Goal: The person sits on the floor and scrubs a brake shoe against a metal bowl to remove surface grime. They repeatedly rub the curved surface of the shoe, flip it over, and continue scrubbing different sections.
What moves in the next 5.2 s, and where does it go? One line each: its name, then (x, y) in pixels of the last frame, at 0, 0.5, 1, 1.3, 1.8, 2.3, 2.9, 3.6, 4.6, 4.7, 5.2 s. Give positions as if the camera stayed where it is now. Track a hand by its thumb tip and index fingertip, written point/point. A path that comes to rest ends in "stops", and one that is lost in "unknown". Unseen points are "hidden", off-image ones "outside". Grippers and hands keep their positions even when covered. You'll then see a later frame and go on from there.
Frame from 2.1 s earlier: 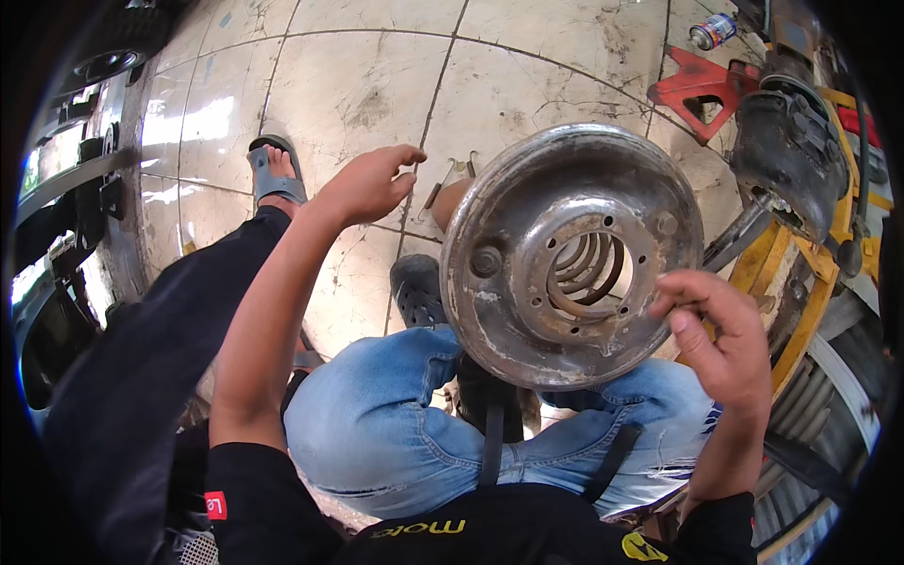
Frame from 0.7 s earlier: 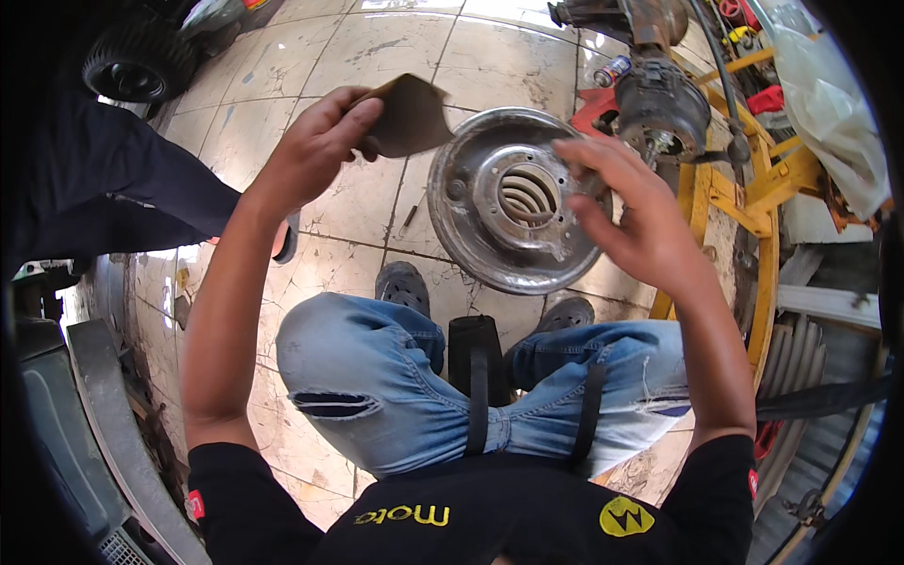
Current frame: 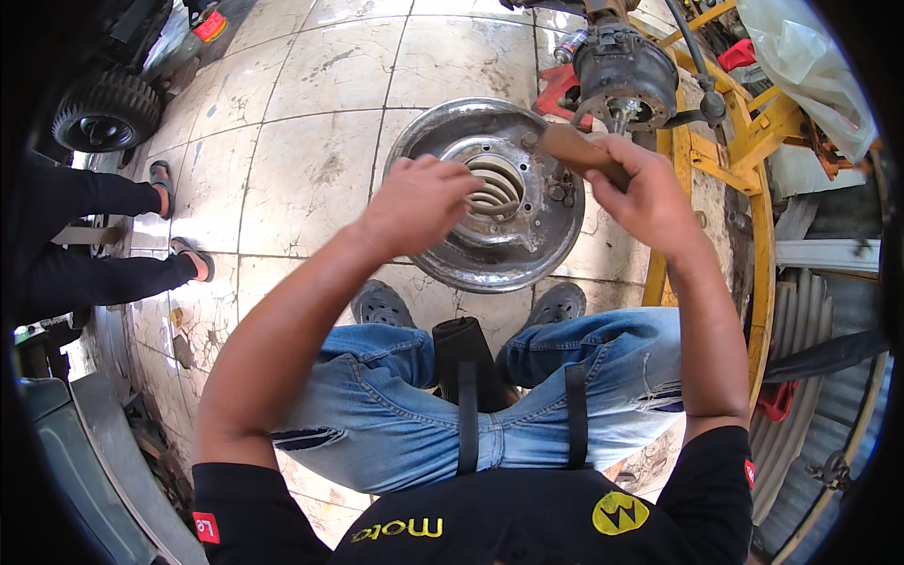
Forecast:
brown sandpaper sheet: (576, 150) (534, 206) (514, 240) (518, 233) (531, 210) (531, 189) (535, 216) (546, 206) (543, 198) stops
left hand: (465, 208)/(477, 179) (436, 171)/(427, 135) (406, 154)/(387, 137) (398, 159)/(382, 155) (389, 162)/(373, 166) (397, 157)/(389, 170) (399, 168)/(379, 148) stops
right hand: (593, 176)/(592, 155) (574, 227)/(558, 205) (523, 292)/(511, 253) (524, 285)/(528, 225) (539, 256)/(535, 206) (540, 210)/(538, 176) (567, 264)/(538, 226) (577, 241)/(548, 201) (589, 239)/(558, 189) stops

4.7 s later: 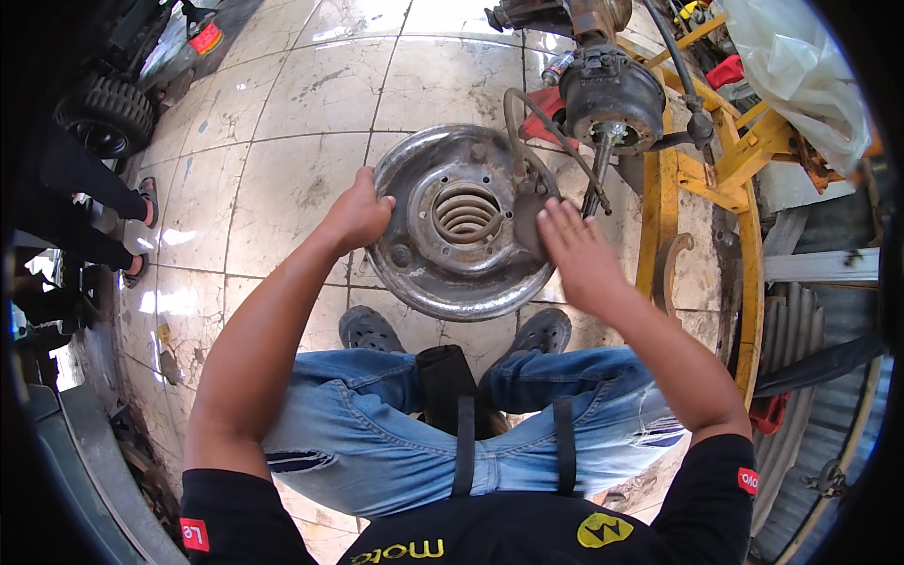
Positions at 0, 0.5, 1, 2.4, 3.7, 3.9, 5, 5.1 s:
brown sandpaper sheet: (531, 223) (534, 224) (532, 224) (541, 186) (549, 171) (550, 169) (542, 208) (545, 191)
left hand: (388, 198)/(370, 178) (389, 197)/(370, 176) (388, 197)/(368, 174) (393, 173)/(383, 143) (407, 178)/(386, 151) (417, 176)/(394, 149) (398, 179)/(377, 149) (405, 178)/(384, 146)
right hand: (572, 268)/(542, 216) (575, 265)/(547, 213) (573, 264)/(548, 208) (543, 204)/(550, 173) unknown

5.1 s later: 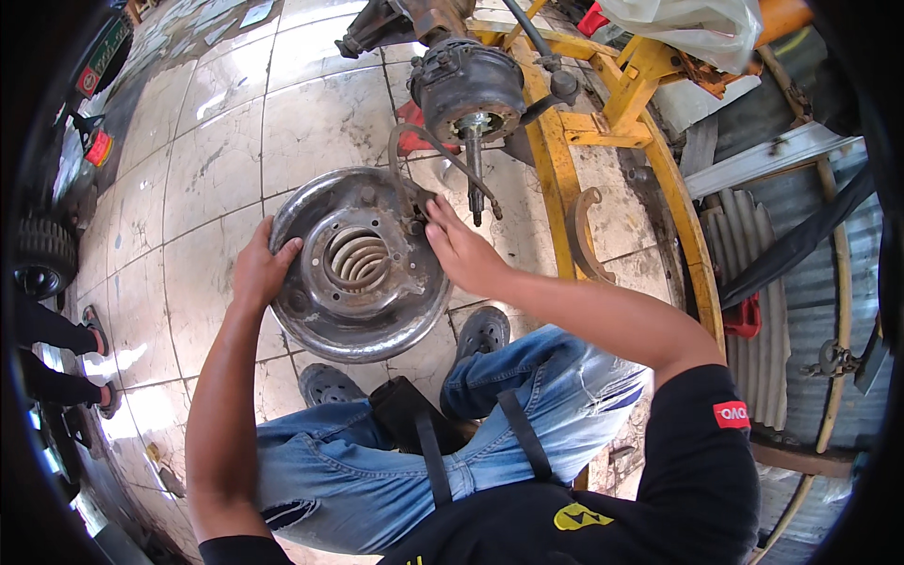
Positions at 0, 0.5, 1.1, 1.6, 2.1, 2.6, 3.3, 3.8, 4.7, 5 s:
brown sandpaper sheet: (425, 206) (422, 196) (592, 235) (592, 239) (633, 185) (396, 168) (434, 175) (417, 188) (343, 220) (334, 232)
curved rusty brake shoe: (578, 236) (578, 236) (579, 234) (580, 228) (601, 169) (354, 209) (341, 225) (331, 227) (315, 263) (305, 267)
left hand: (296, 240)/(271, 216) (304, 242)/(275, 217) (299, 242)/(276, 217) (286, 224)/(259, 203) (325, 193)/(303, 139) (266, 229)/(281, 236) (286, 242)/(308, 277) (285, 249)/(303, 290) (316, 301)/(303, 322) (303, 294)/(271, 254)
right hand: (430, 227)/(434, 203) (430, 218)/(429, 189) (586, 241)/(595, 237) (584, 255)/(593, 233) (649, 213)/(603, 166) (419, 145)/(398, 164) (446, 161)/(431, 146) (423, 199)/(408, 181) (378, 236)/(345, 217) (369, 246)/(335, 232)

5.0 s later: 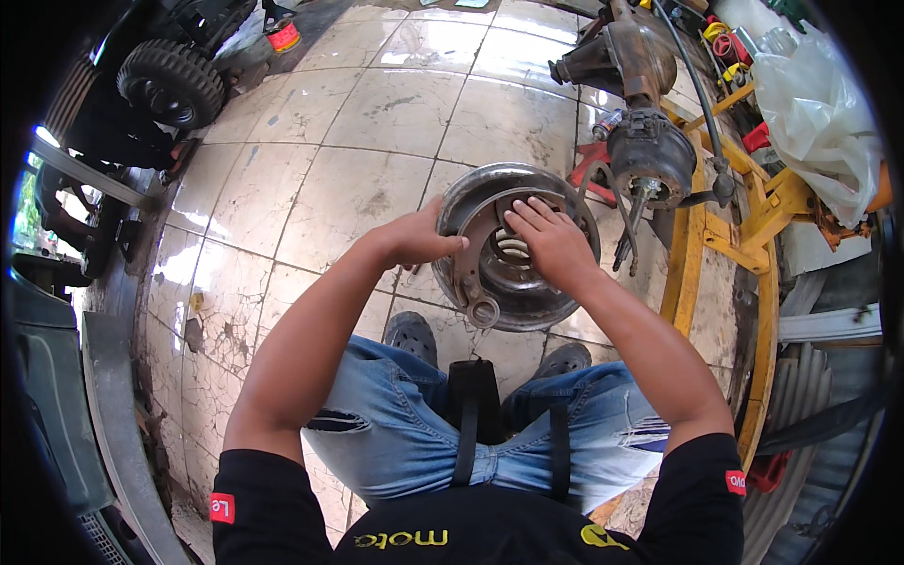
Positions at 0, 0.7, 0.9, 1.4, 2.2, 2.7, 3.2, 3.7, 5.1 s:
brown sandpaper sheet: (508, 212) (505, 222) (486, 236) (494, 237) (491, 205) (520, 192) (533, 185) (493, 202) (513, 198)
left hand: (463, 244)/(445, 201) (467, 243)/(471, 231) (468, 245)/(472, 234) (467, 246)/(470, 236) (475, 281)/(460, 246) (478, 279)/(455, 260) (479, 279)/(456, 259) (475, 284)/(454, 262) (478, 277)/(457, 258)
right hand: (530, 238)/(510, 213) (516, 253)/(502, 221) (497, 278)/(475, 250) (513, 267)/(488, 239) (481, 241)/(481, 207) (497, 229)/(501, 195) (516, 209)/(527, 175) (491, 235)/(491, 198) (500, 234)/(500, 195)

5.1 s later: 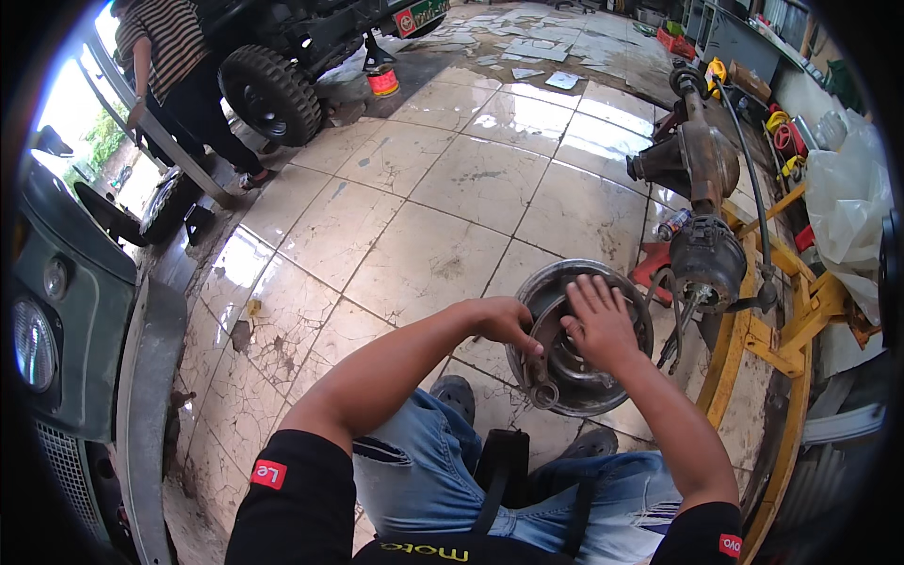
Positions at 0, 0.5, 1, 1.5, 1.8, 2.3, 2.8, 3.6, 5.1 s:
brown sandpaper sheet: (582, 288) (579, 289) (590, 280) (602, 279) (602, 279) (574, 288) (574, 289) (551, 303) (516, 327)
curved rusty brake shoe: (545, 311) (552, 312) (555, 309) (558, 307) (563, 306) (557, 312) (556, 315) (552, 309) (549, 317)
left hand: (538, 355)/(521, 334) (537, 357)/(522, 336) (541, 356)/(523, 336) (539, 352)/(523, 331) (539, 357)/(526, 334) (539, 354)/(522, 334) (539, 355)/(525, 335) (535, 358)/(521, 334) (529, 275)/(521, 314)
right hand: (565, 319)/(571, 283) (567, 316)/(575, 282) (577, 309)/(584, 278) (591, 296)/(599, 271) (590, 296)/(601, 273) (565, 317)/(571, 286) (566, 317)/(571, 285) (552, 335)/(550, 304) (545, 346)/(541, 315)

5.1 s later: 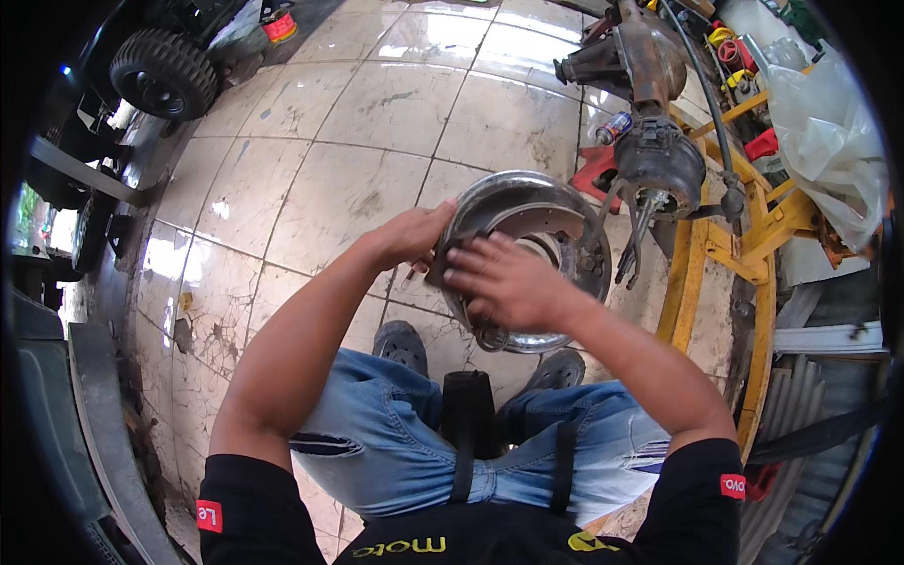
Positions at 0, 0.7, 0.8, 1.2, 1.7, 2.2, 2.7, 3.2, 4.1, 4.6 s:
brown sandpaper sheet: (448, 263) (512, 206) (467, 242) (484, 223) (488, 221) (520, 196) (487, 217) (506, 212) (454, 255) (500, 243)
right hand: (486, 280)/(475, 244) (502, 246)/(501, 210) (476, 280)/(470, 241) (490, 264)/(485, 224) (488, 260)/(488, 220) (516, 225)/(521, 191) (500, 247)/(503, 209) (517, 241)/(524, 205) (471, 302)/(459, 265) (511, 277)/(505, 242)

